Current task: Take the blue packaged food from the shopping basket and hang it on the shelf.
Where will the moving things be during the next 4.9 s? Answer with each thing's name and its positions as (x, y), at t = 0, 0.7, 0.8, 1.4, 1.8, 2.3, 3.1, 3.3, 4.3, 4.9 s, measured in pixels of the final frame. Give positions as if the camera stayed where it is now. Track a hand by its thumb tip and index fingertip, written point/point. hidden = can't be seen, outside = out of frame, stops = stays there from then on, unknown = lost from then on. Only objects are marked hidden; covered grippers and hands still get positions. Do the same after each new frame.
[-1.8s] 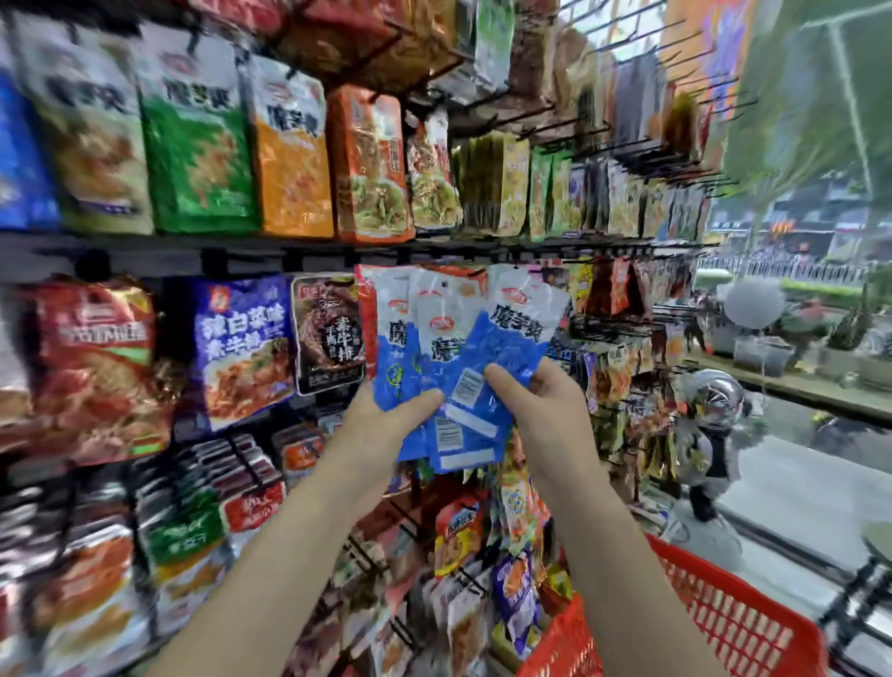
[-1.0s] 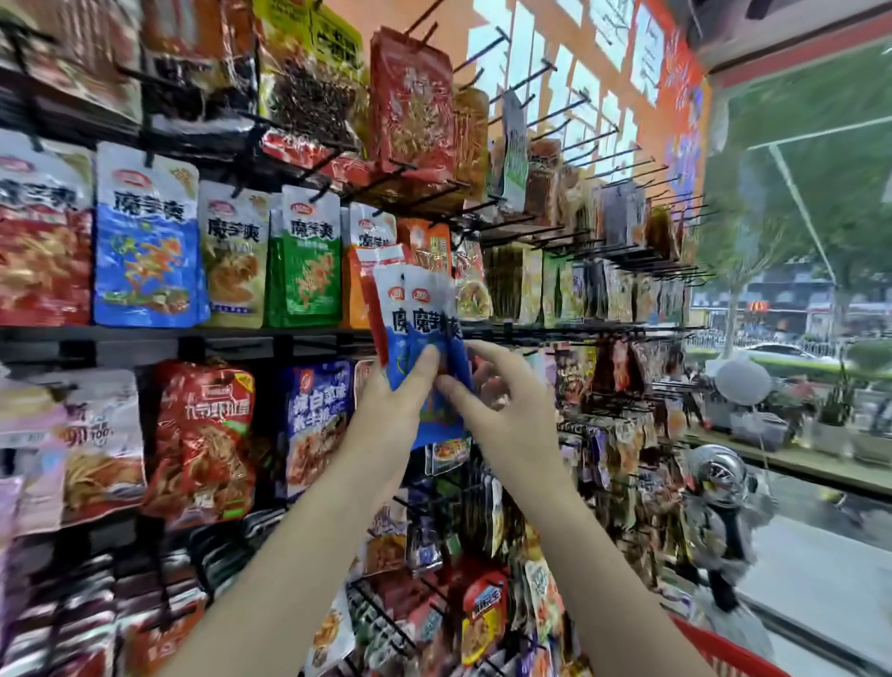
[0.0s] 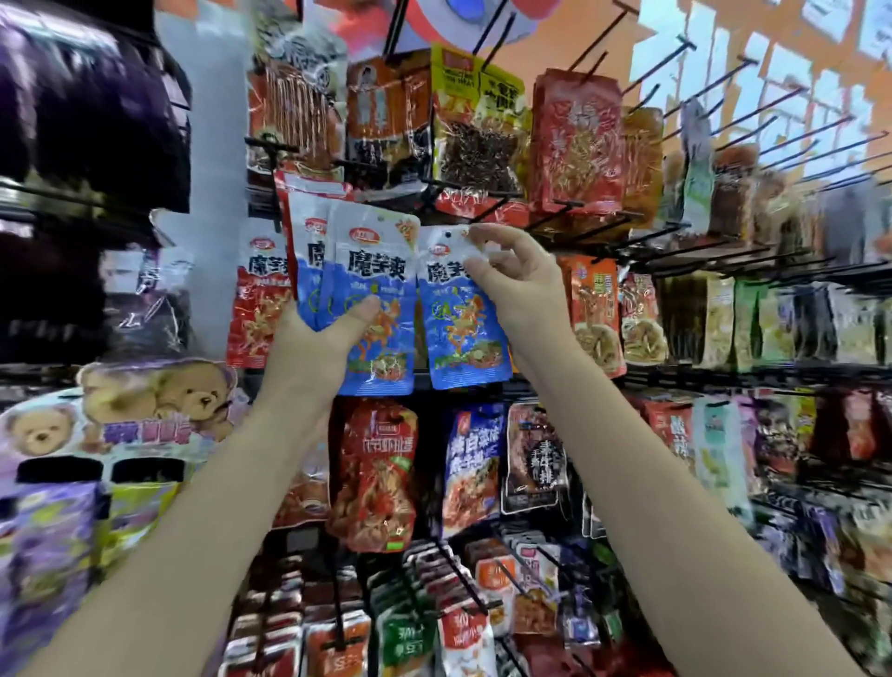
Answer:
blue konjac snack packet: (460, 307) (427, 290) (427, 288) (444, 305) (364, 288) (365, 300) (361, 280) (356, 276) (364, 303) (337, 296)
blue konjac snack packet: (371, 300) (343, 288) (344, 286) (312, 285) (273, 281) (284, 287) (275, 283) (274, 283) (301, 284) (400, 287)
blue konjac snack packet: (311, 279) (278, 263) (279, 264) (242, 263) (190, 264) (200, 271) (203, 264) (203, 262) (229, 265) (270, 284)
red konjac snack packet: (287, 244) (253, 227) (253, 229) (215, 231) (154, 228) (169, 238) (179, 231) (178, 229) (192, 221) (249, 183)
left hand: (374, 296)/(364, 295) (347, 283)/(340, 274) (350, 283)/(343, 273) (314, 280)/(306, 271) (275, 277)/(256, 268) (291, 280)/(278, 267) (273, 271)/(283, 275) (272, 270)/(276, 277) (297, 276)/(296, 267) (292, 263)/(299, 291)
right hand: (466, 256)/(465, 234) (427, 222)/(430, 213) (423, 220)/(425, 210) (435, 235)/(440, 225) (346, 215)/(353, 202) (340, 235)/(355, 219) (352, 215)/(353, 201) (350, 212)/(349, 199) (357, 243)/(359, 220) (395, 237)/(418, 202)

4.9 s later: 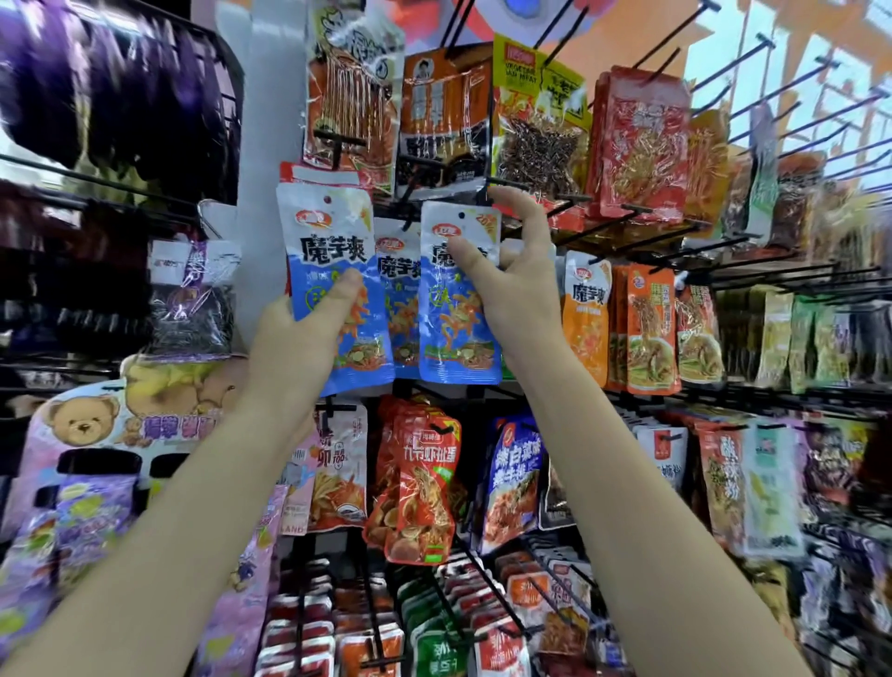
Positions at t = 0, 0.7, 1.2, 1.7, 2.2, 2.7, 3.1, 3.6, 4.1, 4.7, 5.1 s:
blue konjac snack packet: (460, 293) (422, 286) (426, 288) (399, 292) (369, 297) hidden hidden hidden hidden hidden hidden
blue konjac snack packet: (337, 286) (325, 304) (332, 300) (374, 306) (417, 277) (416, 300) (387, 328) stops
red konjac snack packet: (318, 179) (307, 193) (300, 191) (318, 259) (304, 267) (304, 273) (352, 284) (373, 292) (332, 270) (329, 272) (333, 281)
left hand: (355, 265)/(360, 294) (346, 273)/(347, 282) (336, 282)/(339, 280) (361, 279)/(357, 277) (309, 263)/(327, 269) (318, 275)/(330, 281) (356, 264)/(353, 259) (368, 232)/(361, 266) (334, 185)/(326, 198) (327, 179)/(332, 195) (320, 188)/(326, 200)
right hand: (459, 240)/(485, 204) (412, 215)/(409, 202) (411, 224)/(411, 208) (390, 254)/(404, 255) (414, 212)/(405, 205) (404, 238)/(418, 217) (409, 267)/(389, 249) (397, 226)/(409, 264) (351, 206)/(347, 211) (349, 194)/(342, 209) (349, 201)/(347, 219)

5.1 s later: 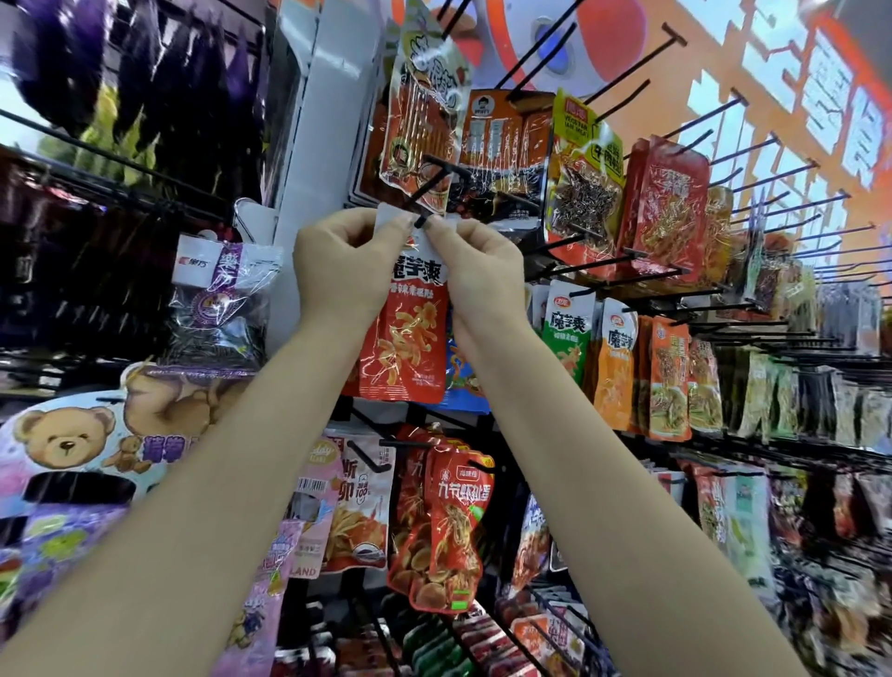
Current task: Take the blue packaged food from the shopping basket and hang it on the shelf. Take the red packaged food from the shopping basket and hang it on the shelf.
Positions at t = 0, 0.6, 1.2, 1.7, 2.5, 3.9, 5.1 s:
red konjac snack packet: (408, 307) (403, 322) (421, 331) hidden hidden hidden hidden
left hand: (406, 209)/(411, 222) (415, 313)/(411, 265) (580, 443)/(575, 403) outside outside outside outside
right hand: (426, 225)/(423, 243) (449, 310)/(453, 275) (600, 441)/(589, 414) outside outside outside outside

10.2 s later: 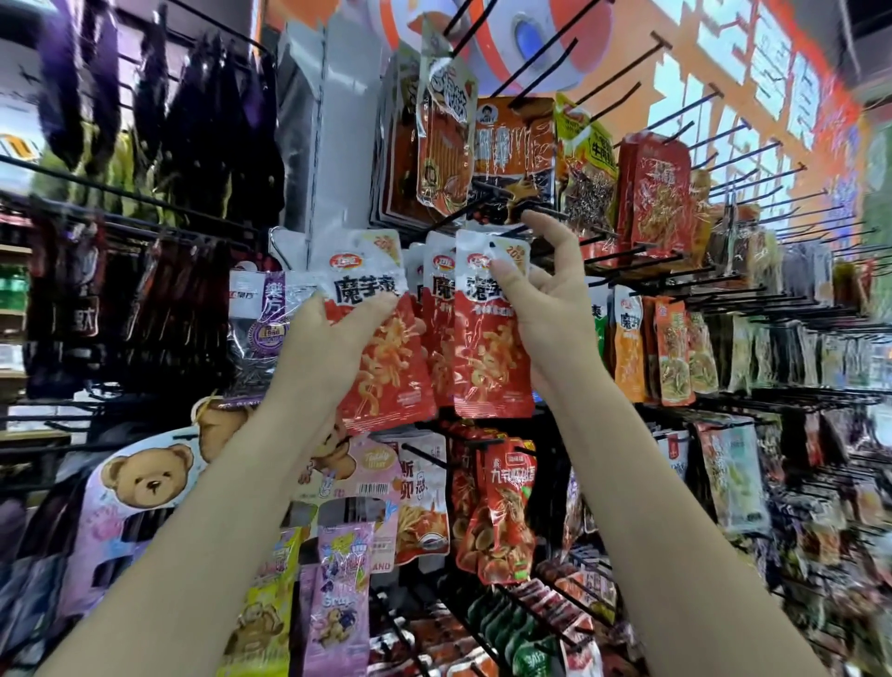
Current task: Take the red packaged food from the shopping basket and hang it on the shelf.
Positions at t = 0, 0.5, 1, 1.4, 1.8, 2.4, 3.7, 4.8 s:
red konjac snack packet: (492, 324) (474, 312) (461, 326) hidden hidden hidden hidden hidden
red konjac snack packet: (374, 329) (382, 334) (395, 326) (479, 317) (469, 315) (466, 326) (437, 323) (431, 322)
left hand: (394, 282)/(381, 293) (404, 301)/(398, 315) (429, 295)/(413, 309) (477, 321)/(466, 236) (474, 330)/(463, 251) (472, 337)/(448, 261) (435, 331)/(398, 313) (441, 329)/(375, 285)
right hand: (491, 257)/(511, 224) (464, 240)/(466, 230) (506, 232)/(494, 254) (475, 220)/(472, 270) (471, 233)/(459, 251) (470, 247)/(475, 249) (452, 335)/(443, 334) (466, 379)/(442, 373)

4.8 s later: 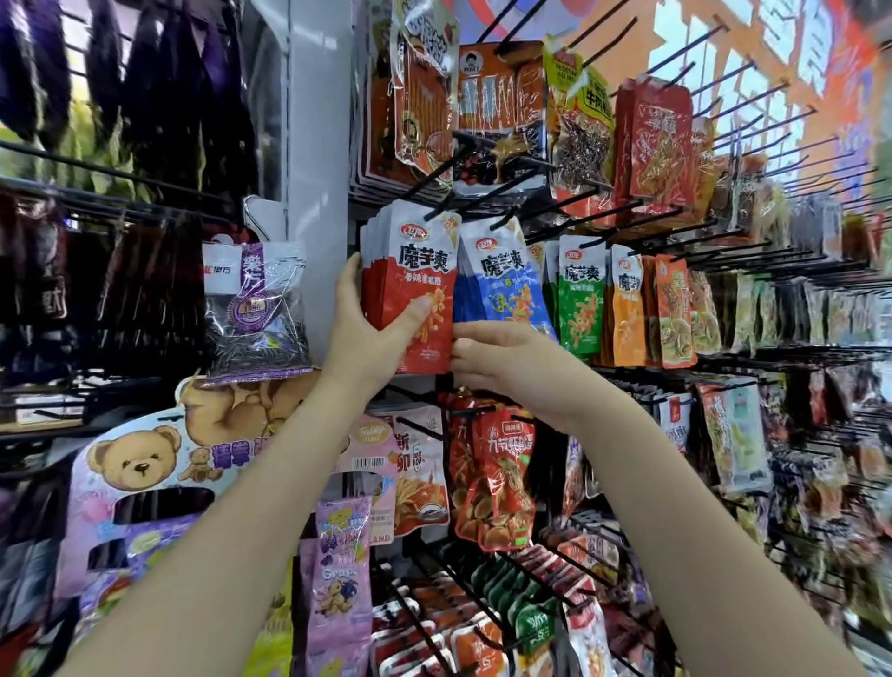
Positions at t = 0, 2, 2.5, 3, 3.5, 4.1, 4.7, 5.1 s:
beige konjac snack packet: (538, 286) (538, 286) (538, 286) (540, 304) (536, 303) (559, 297) (568, 293) (568, 293)
right hand: (456, 347)/(432, 342) (558, 295)/(559, 296) (530, 322)/(534, 304) (537, 299)/(498, 302) (513, 293)/(491, 294) (536, 303)/(507, 293) (630, 299)/(616, 294) (575, 291)/(573, 288)

